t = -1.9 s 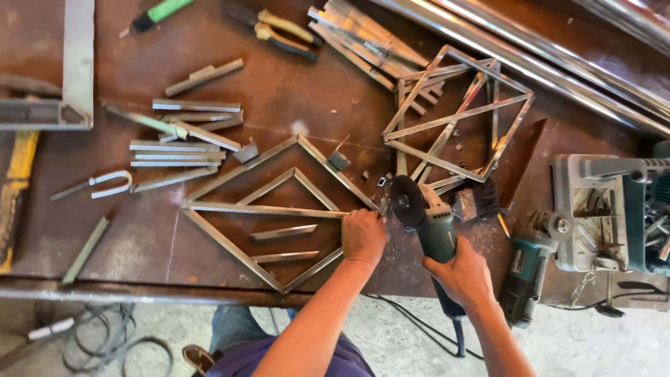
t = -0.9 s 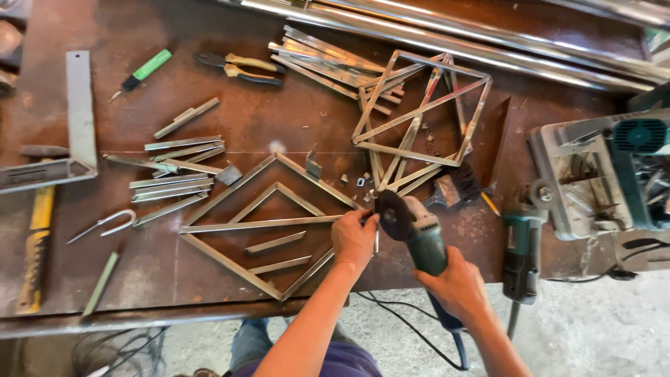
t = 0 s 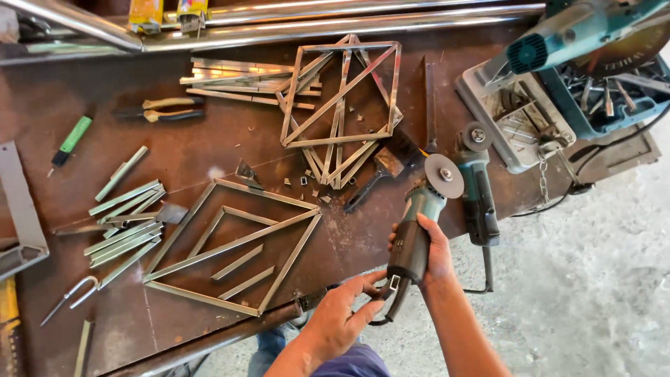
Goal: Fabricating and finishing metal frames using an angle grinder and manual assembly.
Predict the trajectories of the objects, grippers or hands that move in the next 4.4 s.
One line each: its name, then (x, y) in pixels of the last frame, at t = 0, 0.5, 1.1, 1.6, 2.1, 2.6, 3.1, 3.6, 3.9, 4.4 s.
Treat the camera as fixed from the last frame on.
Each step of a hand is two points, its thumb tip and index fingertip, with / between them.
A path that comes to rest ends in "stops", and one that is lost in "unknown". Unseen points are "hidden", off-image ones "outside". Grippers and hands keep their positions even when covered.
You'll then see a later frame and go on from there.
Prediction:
teal angle grinder with disc: (421, 218) (420, 227) (400, 226) (406, 215) (382, 210) stops
short mitered steel tube: (381, 290) (388, 310) (272, 244) (154, 249) (131, 261) (131, 252) (174, 221) (181, 225) (199, 212) (204, 210)
short mitered steel tube: (206, 234) (206, 234) (206, 234) (206, 234) (206, 234) (203, 247) (212, 249) stops
short mitered steel tube: (250, 217) (250, 217) (250, 217) (250, 217) (250, 217) (250, 217) (250, 217) (245, 211) (241, 207) (237, 205)
left hand: (376, 308)/(384, 284) (378, 326)/(378, 316) (276, 258)/(277, 255) (169, 241)/(168, 241) (148, 252)/(145, 256) (153, 248)/(151, 249) (189, 234)/(192, 235) (174, 241)/(174, 241) (214, 226)/(205, 221) (214, 222)/(209, 225)
right hand: (424, 216)/(401, 221) (420, 224)/(398, 227) (398, 227)/(390, 234) (395, 225)/(416, 231) (244, 219)/(232, 214) (220, 240)/(216, 239) (224, 235)/(216, 224) (212, 211)/(207, 208) (253, 217)/(254, 198) (249, 214)/(250, 207)

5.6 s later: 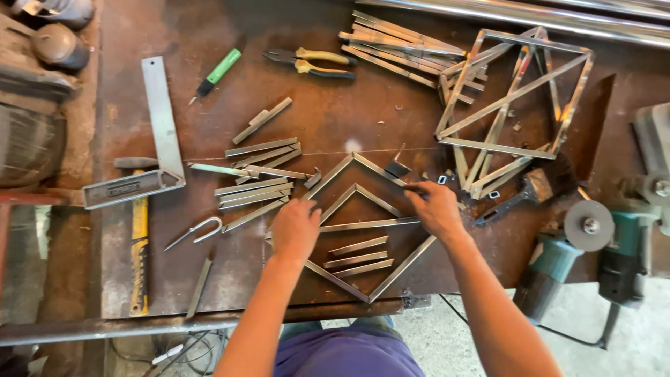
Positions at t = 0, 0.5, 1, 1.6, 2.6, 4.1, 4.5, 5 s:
teal angle grinder with disc: (553, 260) (553, 260) (564, 260) (558, 250) (509, 237) (453, 220) stops
short mitered steel tube: (336, 205) (336, 205) (336, 205) (336, 205) (335, 203) (394, 184) stops
left hand: (318, 214)/(313, 206) (296, 211)/(294, 207) (287, 209)/(280, 207) (465, 293)/(454, 288) (332, 211)/(330, 210) (394, 195)/(391, 195) stops
right hand: (407, 195)/(408, 188) (413, 196)/(415, 190) (540, 268)/(570, 286) (560, 255)/(539, 253) (491, 258)/(503, 244) (446, 250)/(478, 217) (446, 250)/(479, 219) (446, 252)/(477, 227)

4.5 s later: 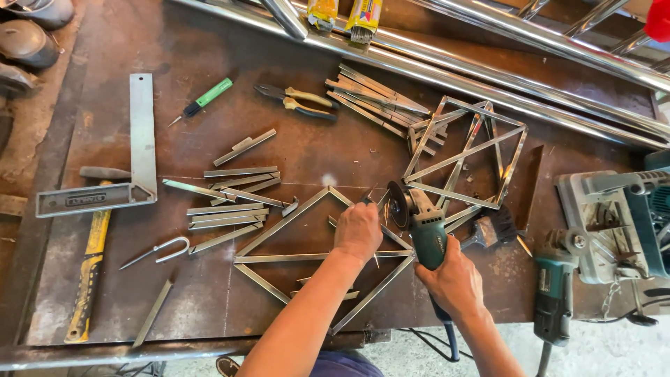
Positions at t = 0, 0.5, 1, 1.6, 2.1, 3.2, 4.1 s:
teal angle grinder with disc: (428, 237) (427, 239) (428, 239) (436, 240) (430, 238) (432, 246) (435, 253)
left hand: (371, 219)/(371, 218) (370, 218)/(370, 216) (370, 216)/(371, 215) (357, 198)/(357, 200) (362, 193)/(362, 197) (368, 223)/(365, 214) (373, 225)/(369, 214)
right hand: (419, 267)/(445, 241) (419, 269)/(444, 248) (419, 269)/(444, 246) (428, 272)/(451, 240) (418, 267)/(445, 241) (423, 275)/(446, 245) (421, 276)/(436, 260)

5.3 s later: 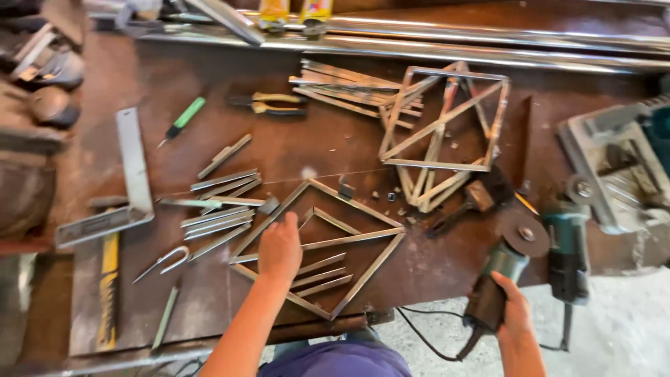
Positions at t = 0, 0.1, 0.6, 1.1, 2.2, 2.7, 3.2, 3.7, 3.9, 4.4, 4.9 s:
teal angle grinder with disc: (504, 270) (500, 267) (499, 260) (486, 257) stops
short mitered steel tube: (304, 220) (299, 219) (298, 217) (297, 216) (292, 219) (281, 229) (290, 227) (295, 222) stops
short mitered steel tube: (335, 221) (335, 221) (335, 221) (321, 217) stops
left hand: (293, 234)/(294, 229) (288, 232)/(288, 230) (292, 230)/(291, 225) (294, 227)/(294, 216) (302, 228)/(302, 215) (314, 268)/(313, 256) (286, 244)/(279, 232) (288, 236)/(288, 227) stops
right hand: (500, 280)/(487, 279) (497, 277)/(489, 277) (485, 260)/(501, 268) (337, 228)/(340, 211) (334, 228)/(336, 219) (364, 220)/(369, 211) (365, 223)/(365, 216) (331, 234)/(332, 226) stops

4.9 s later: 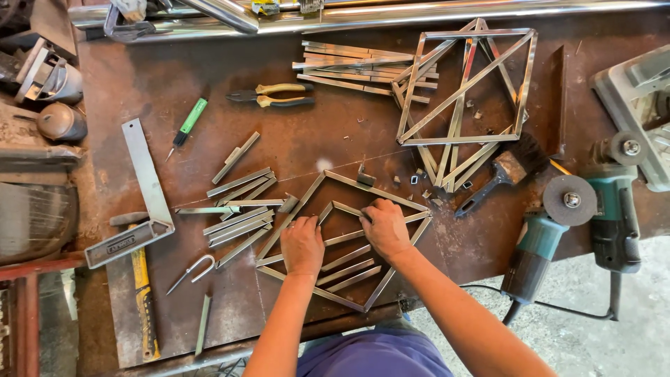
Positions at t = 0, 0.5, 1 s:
left hand: (320, 229)/(317, 219) (321, 228)/(317, 218) (319, 210)/(316, 219)

